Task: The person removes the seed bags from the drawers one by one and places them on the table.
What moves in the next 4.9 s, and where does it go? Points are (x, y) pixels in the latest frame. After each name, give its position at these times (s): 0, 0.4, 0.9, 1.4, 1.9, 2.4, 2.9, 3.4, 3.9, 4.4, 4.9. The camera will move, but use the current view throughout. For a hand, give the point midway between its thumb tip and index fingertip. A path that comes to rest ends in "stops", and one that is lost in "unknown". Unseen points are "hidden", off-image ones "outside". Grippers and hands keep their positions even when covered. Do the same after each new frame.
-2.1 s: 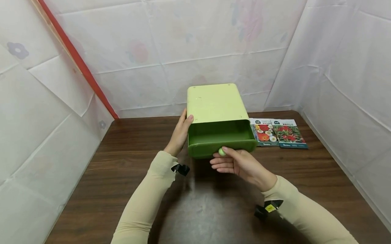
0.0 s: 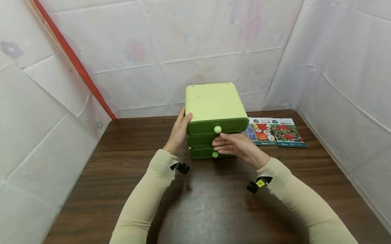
green drawer with round knob: (213, 140) (213, 140) (215, 140) (215, 140) (216, 144) (218, 150) (219, 155) stops
right hand: (212, 137) (211, 145) (208, 145) (208, 144) (210, 151) (212, 163) (215, 175) (215, 179) (216, 184) (229, 167) (219, 149)

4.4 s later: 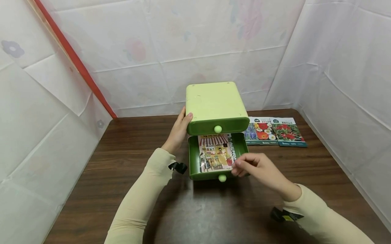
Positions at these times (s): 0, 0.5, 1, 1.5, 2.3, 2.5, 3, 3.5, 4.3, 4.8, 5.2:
pink illustrated seed packet: (216, 153) (216, 153) (215, 153) (214, 153) (208, 154) (207, 154) (207, 155) (207, 154) (210, 152) (219, 153) (227, 166)
right hand: (229, 167) (219, 149) (211, 153) (211, 152) (209, 151) (211, 148) (216, 142) (215, 145) (217, 144) (225, 147) (230, 158)

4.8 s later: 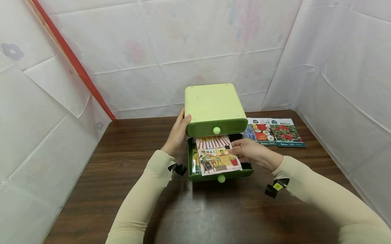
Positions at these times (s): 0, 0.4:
pink illustrated seed packet: (218, 154) (225, 166)
right hand: (224, 148) (229, 159)

